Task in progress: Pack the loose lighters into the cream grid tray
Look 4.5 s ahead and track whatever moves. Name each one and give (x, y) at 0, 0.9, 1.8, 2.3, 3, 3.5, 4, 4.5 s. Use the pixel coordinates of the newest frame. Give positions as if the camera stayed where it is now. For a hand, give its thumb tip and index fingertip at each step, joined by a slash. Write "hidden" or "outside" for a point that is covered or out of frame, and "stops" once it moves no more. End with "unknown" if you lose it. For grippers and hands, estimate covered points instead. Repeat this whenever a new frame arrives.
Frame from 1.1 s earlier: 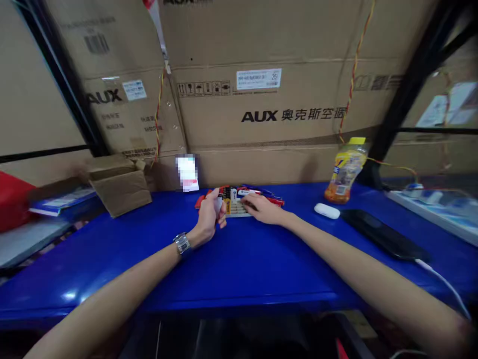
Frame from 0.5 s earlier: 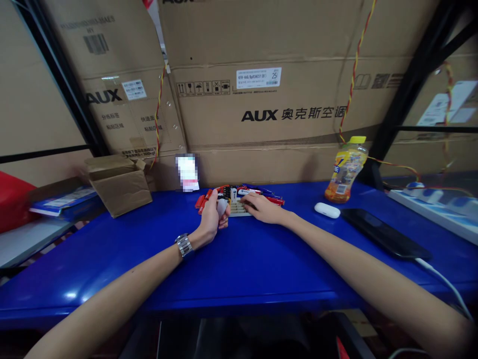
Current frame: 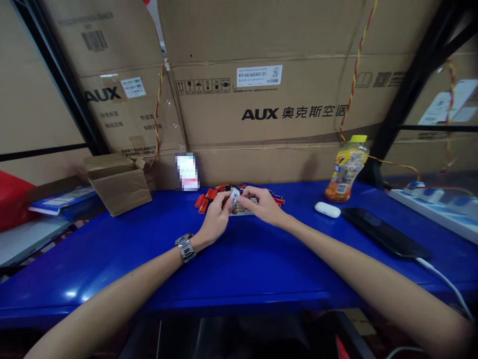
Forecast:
white lighter: (245, 191) (245, 191) (245, 191) (243, 195) (244, 190) (225, 195) (223, 198) (222, 201)
left hand: (235, 197)/(237, 195) (226, 194)/(224, 205) (229, 199)/(228, 203) (231, 201)/(230, 205) (234, 202)/(233, 207) (227, 191)/(232, 197) (224, 186)/(224, 202) (232, 199)/(226, 210)
right hand: (238, 197)/(244, 203) (239, 195)/(239, 196) (247, 195)/(245, 196) (248, 194)/(249, 203) (248, 188)/(246, 192) (232, 206)/(234, 201) (236, 211)/(237, 210) (234, 211)/(230, 210)

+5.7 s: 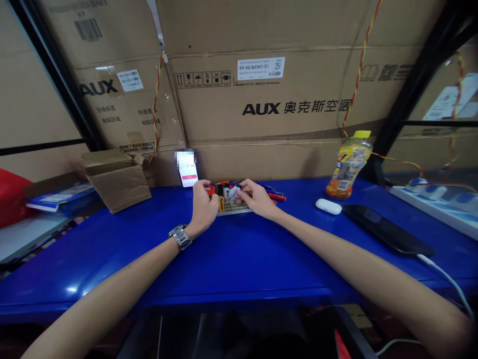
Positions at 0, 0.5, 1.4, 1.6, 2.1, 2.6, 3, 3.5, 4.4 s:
cream grid tray: (236, 206) (236, 206) (236, 206) (236, 206) (236, 206) (236, 206) (236, 206) (235, 199) (232, 197)
white lighter: hidden hidden hidden hidden hidden hidden hidden (242, 187) (244, 198)
left hand: (213, 195)/(210, 184) (218, 199)/(215, 190) (219, 200)/(217, 190) (219, 200)/(217, 190) (218, 200)/(217, 189) (218, 201)/(216, 187) (219, 201)/(218, 188) (227, 207)/(217, 186) unknown
right hand: (236, 192)/(239, 190) (231, 203)/(225, 196) (224, 196)/(233, 198) (226, 196)/(231, 197) (240, 187)/(236, 188) (231, 198)/(230, 192) (234, 197)/(237, 194) (243, 192)/(250, 194) (240, 202)/(242, 201)

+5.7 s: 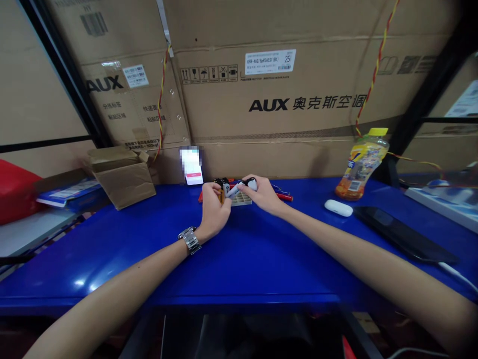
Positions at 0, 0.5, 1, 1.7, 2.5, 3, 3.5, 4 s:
white lighter: (252, 184) (238, 183) (237, 190) (237, 192) (229, 198) (227, 201) (225, 203) (231, 196)
left hand: (225, 201)/(220, 190) (217, 200)/(214, 192) (218, 201)/(216, 192) (221, 199)/(220, 192) (233, 192)/(230, 198) (231, 185)/(230, 195) (223, 192)/(227, 208) (232, 193)/(235, 197)
right hand: (236, 187)/(239, 187) (227, 186)/(228, 182) (234, 193)/(228, 184) (234, 197)/(226, 180) (234, 213)/(232, 187) (238, 214)/(231, 196) (238, 214)/(230, 198) (235, 196)/(237, 199)

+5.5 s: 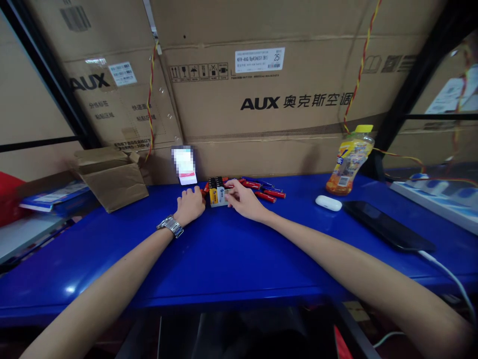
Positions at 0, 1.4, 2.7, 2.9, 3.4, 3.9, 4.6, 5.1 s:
red lighter: hidden (230, 185) (254, 189) (253, 189) (237, 183) (228, 183) stops
red lighter: (205, 190) (220, 186) (230, 198) (230, 198) (216, 188) (212, 191) (215, 198) (214, 195)
left hand: (203, 199)/(199, 194) (222, 189)/(222, 178) (233, 201)/(230, 198) (233, 200)/(230, 197) (222, 191)/(221, 182) (222, 185)/(218, 190) (218, 185)/(217, 201) (213, 184)/(217, 198)
right hand: (226, 196)/(224, 187) (234, 192)/(224, 183) (253, 174)/(253, 191) (256, 175)/(253, 189) (235, 174)/(238, 181) (227, 184)/(228, 186) (235, 194)/(230, 189) (234, 192)/(229, 191)

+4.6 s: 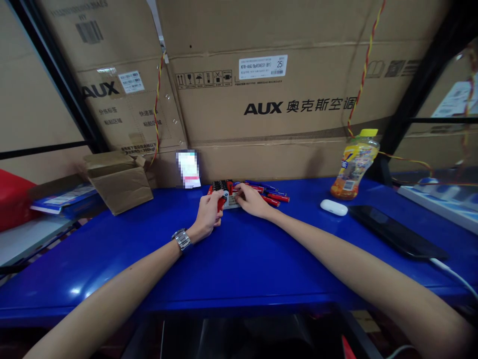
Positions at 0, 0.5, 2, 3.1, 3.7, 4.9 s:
red lighter: (220, 202) (219, 200) (210, 194) (211, 190) (211, 190) hidden
left hand: (222, 188)/(221, 204) (217, 187)/(220, 201) (206, 198)/(210, 194) (207, 200)/(210, 191) (210, 191)/(210, 192) (224, 188)/(226, 183)
right hand: (239, 198)/(233, 193) (237, 196)/(233, 194) (234, 187)/(231, 187) (236, 197)/(233, 183) (252, 210)/(253, 215) (253, 209)/(256, 215)

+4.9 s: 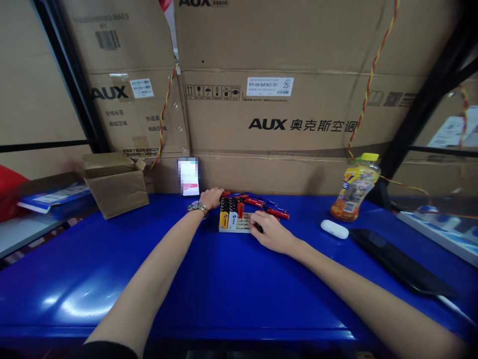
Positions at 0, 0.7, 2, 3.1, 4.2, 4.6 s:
cream grid tray: (238, 224) (231, 216) stops
red lighter: hidden (204, 190) (240, 216) (220, 216) (240, 205) (236, 203)
red lighter: hidden (194, 198) hidden (225, 243) stops
left hand: (223, 198)/(225, 193) (201, 194)/(202, 191) (246, 230)/(239, 212) (217, 197)/(217, 222) (225, 211)/(233, 207) (225, 226)/(225, 223)
right hand: (252, 224)/(255, 230) (240, 215)/(239, 220) (240, 206)/(240, 210) (238, 212)/(235, 209) (241, 200)/(245, 206) (236, 201)/(235, 202)

